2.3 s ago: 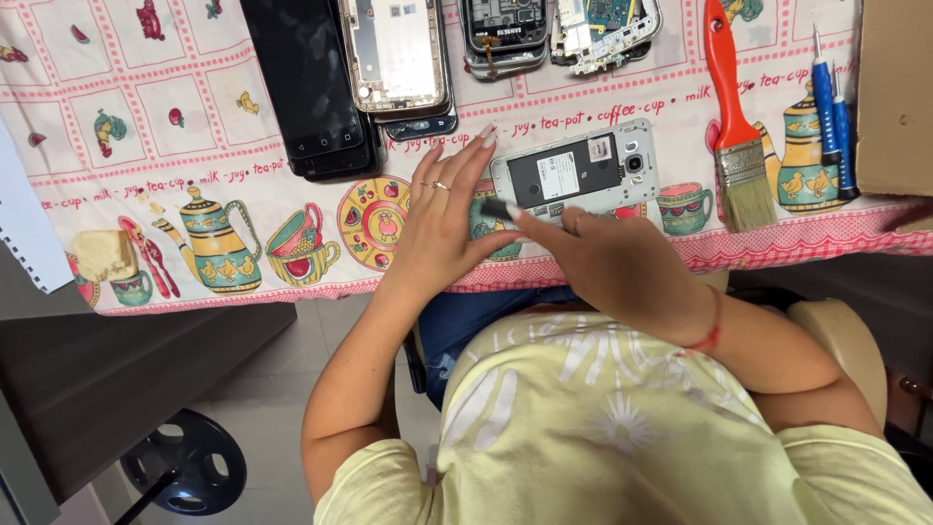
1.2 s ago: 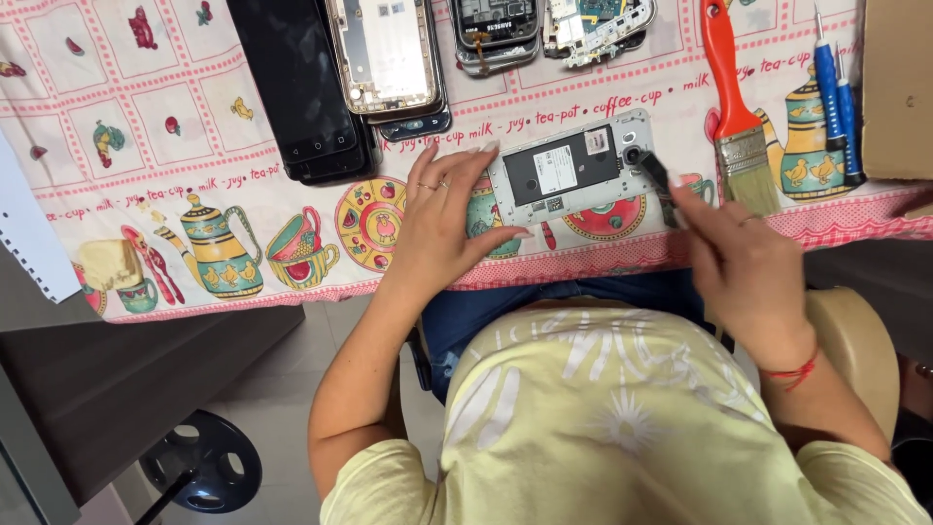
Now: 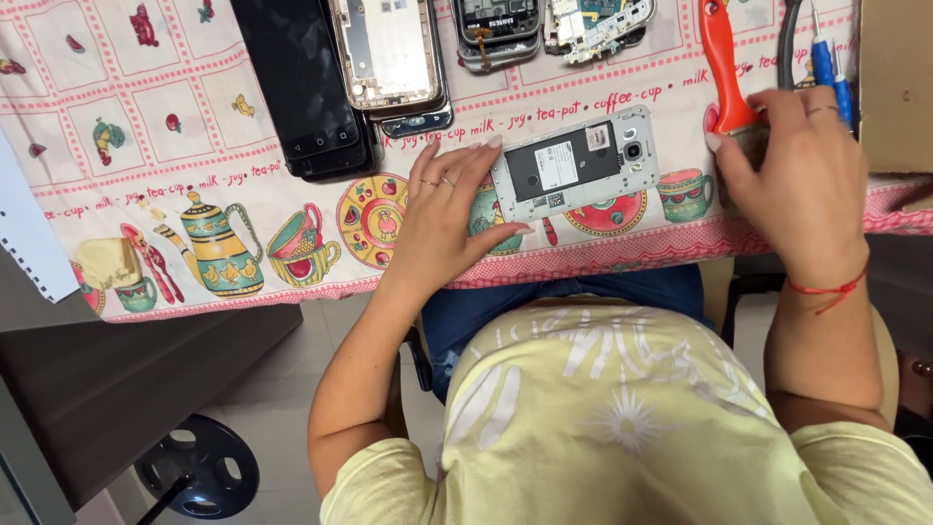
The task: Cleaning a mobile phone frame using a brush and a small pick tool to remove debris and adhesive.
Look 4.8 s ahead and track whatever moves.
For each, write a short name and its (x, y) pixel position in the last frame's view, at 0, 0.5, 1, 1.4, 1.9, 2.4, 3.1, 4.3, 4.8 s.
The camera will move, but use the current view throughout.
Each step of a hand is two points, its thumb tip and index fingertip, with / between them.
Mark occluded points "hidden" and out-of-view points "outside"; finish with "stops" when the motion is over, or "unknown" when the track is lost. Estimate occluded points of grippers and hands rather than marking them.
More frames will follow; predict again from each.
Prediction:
orange-handled paintbrush: (732, 102) (725, 96) (548, 177) (564, 142) (539, 211) (587, 168) (632, 225) (748, 88) (769, 92)
left hand: (528, 231)/(496, 149) (527, 228)/(482, 144) (524, 221)/(480, 130) (529, 222)/(479, 127) (521, 223)/(483, 128) (521, 224)/(488, 130) (524, 225)/(485, 129) (525, 225)/(506, 154) (524, 223)/(507, 153)
right hand: (718, 142)/(762, 107) (631, 119)/(644, 108) (507, 190)/(505, 183) (509, 144)/(507, 129) (515, 220)/(521, 220) (547, 197)/(550, 188) (576, 216)/(576, 208) (675, 85)/(677, 73) (703, 75)/(715, 14)

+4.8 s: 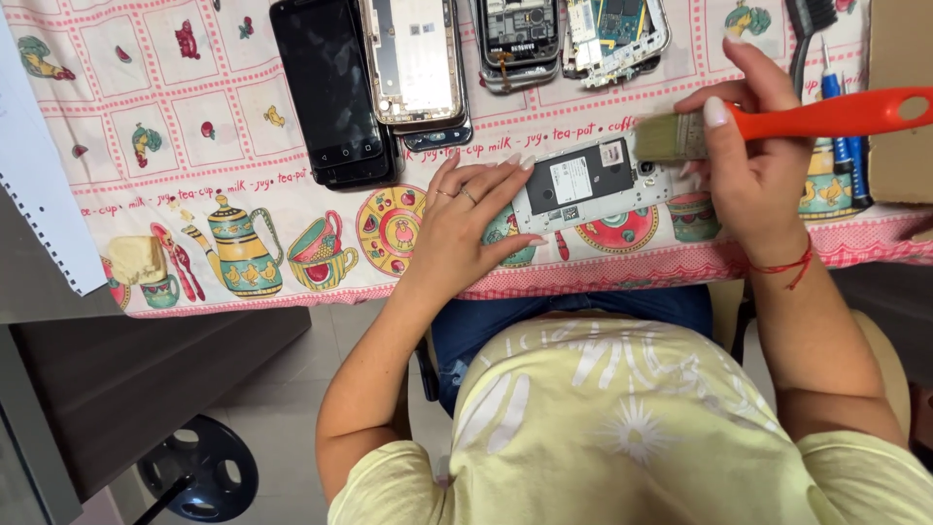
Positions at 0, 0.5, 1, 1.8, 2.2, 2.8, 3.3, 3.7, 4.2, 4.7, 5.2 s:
white smartphone without back cover: (588, 178) (589, 177) (588, 178) (588, 176) (583, 178) (589, 173) (591, 174) (598, 169) (607, 171) stops
orange-handled paintbrush: (780, 124) (775, 123) (775, 136) (782, 164) (632, 157) (588, 219) (552, 242) (586, 207) (721, 215) (779, 160) (643, 223)
left hand: (539, 239)/(526, 172) (540, 236)/(527, 169) (538, 239)/(525, 176) (538, 236)/(530, 174) (538, 237)/(527, 167) (536, 238)/(507, 148) (538, 238)/(504, 147) (539, 236)/(507, 148) (537, 234)/(512, 150) (572, 241)/(525, 170) (570, 250)/(533, 179)
right hand: (717, 106)/(729, 50) (706, 113)/(702, 69) (704, 123)/(694, 96) (730, 147)/(726, 155) (580, 144)/(578, 135) (536, 216)/(525, 218) (529, 238)/(520, 225) (543, 196)/(531, 183) (645, 219)/(627, 212) (737, 132)/(754, 102) (593, 217)/(594, 215)

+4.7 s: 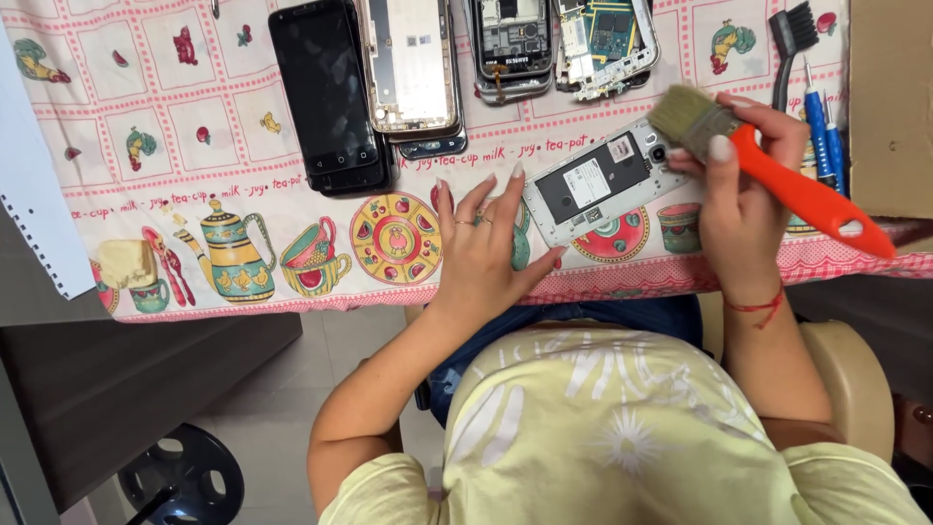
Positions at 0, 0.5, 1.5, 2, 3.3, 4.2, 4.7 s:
orange-handled paintbrush: (765, 169) (634, 231) (783, 236) (664, 286) (632, 224) (770, 129) (780, 110)
left hand: (565, 248)/(518, 177) (562, 257)/(526, 186) (576, 260)/(530, 191) (572, 267)/(532, 185) (570, 250)/(527, 177) (572, 250)/(554, 200) (572, 251)/(553, 204)
right hand: (724, 141)/(741, 113) (585, 224)/(586, 223) (745, 193)/(722, 201) (624, 255)/(611, 257) (581, 217)/(568, 212) (710, 106)/(703, 97) (747, 95)/(742, 123)

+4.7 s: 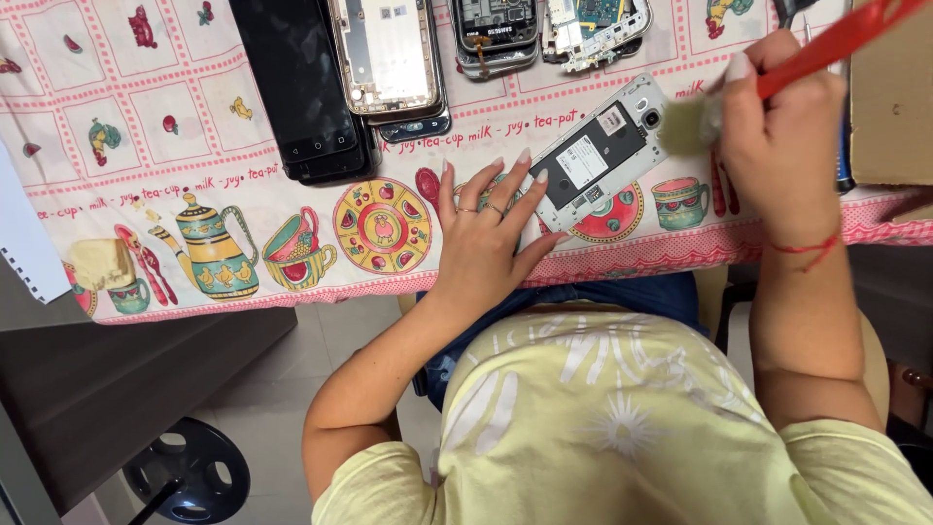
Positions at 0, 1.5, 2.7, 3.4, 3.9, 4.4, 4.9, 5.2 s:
white smartphone without back cover: (596, 155) (589, 151) (583, 179) (583, 166) stops
orange-handled paintbrush: (780, 77) (825, 123) (839, 175) (616, 195) (624, 186) (641, 186) (646, 234) (756, 169)
left hand: (565, 233)/(543, 185) (557, 232)/(539, 190) (539, 227)/(534, 192) (539, 225)/(502, 150) (536, 228)/(506, 147) (537, 228)/(509, 151) (535, 227)/(513, 164) (538, 229)/(518, 169)
right hand: (744, 62)/(739, 92) (774, 106)/(766, 129) (856, 143)/(827, 144) (570, 177)/(567, 170) (572, 170)/(554, 168) (593, 179)/(574, 164) (597, 218)/(575, 221) (710, 144)/(695, 133)

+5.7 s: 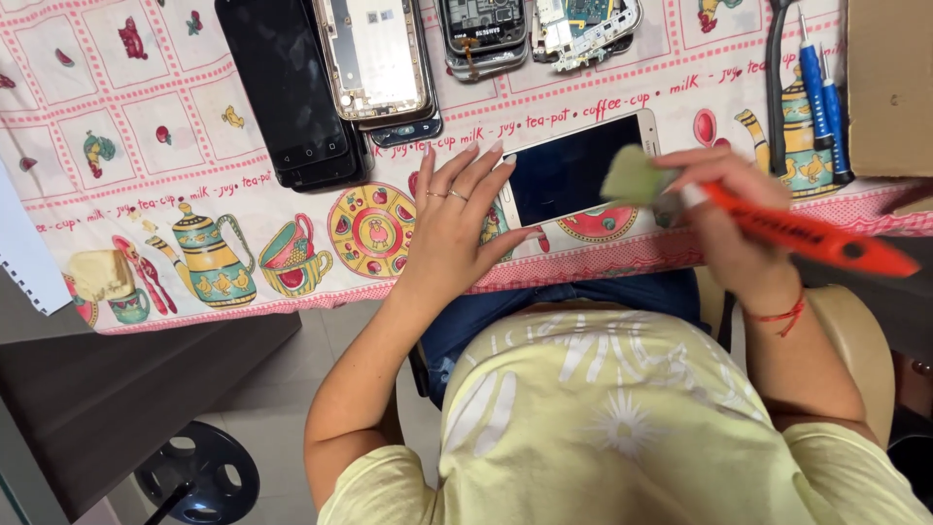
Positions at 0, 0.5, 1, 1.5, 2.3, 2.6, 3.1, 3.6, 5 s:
orange-handled paintbrush: (751, 217) (760, 187) (670, 234) (604, 263) (722, 186) (672, 214) (708, 195) (733, 207) (687, 278)
left hand: (534, 231)/(511, 168) (543, 250)/(516, 183) stops
right hand: (691, 182)/(675, 194) (715, 139)/(718, 144) (629, 195)/(639, 209) (562, 236)/(567, 241) (652, 163)/(651, 180) (635, 182)/(640, 190) (677, 154)/(678, 165) (706, 164)/(703, 182) (623, 239)/(616, 265)

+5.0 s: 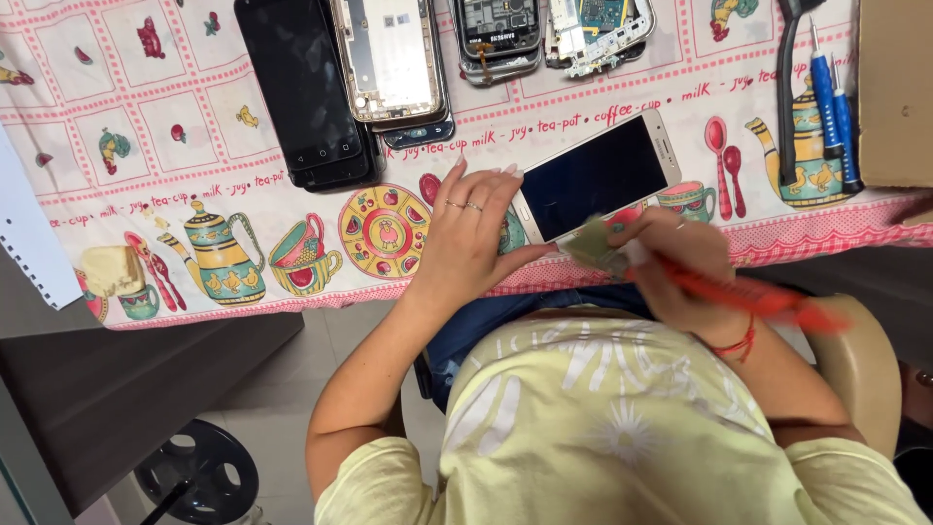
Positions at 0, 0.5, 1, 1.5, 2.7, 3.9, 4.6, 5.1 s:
orange-handled paintbrush: (697, 283) (619, 283) (591, 258) (687, 271) (604, 275) (639, 273) (788, 166) (835, 156)
left hand: (553, 250)/(523, 178) (553, 240)/(520, 162) (551, 241)/(505, 158) (550, 243)/(509, 162) (541, 242)/(511, 159) (542, 247)/(519, 163) (547, 241)/(519, 164) (537, 239)/(520, 163)
right hand: (633, 243)/(626, 269) (579, 257)/(585, 263) (543, 228)/(544, 227) (639, 232)/(646, 247) (563, 247)/(568, 247) (586, 258)/(586, 269) (733, 173)/(732, 157) (761, 179)/(752, 171)

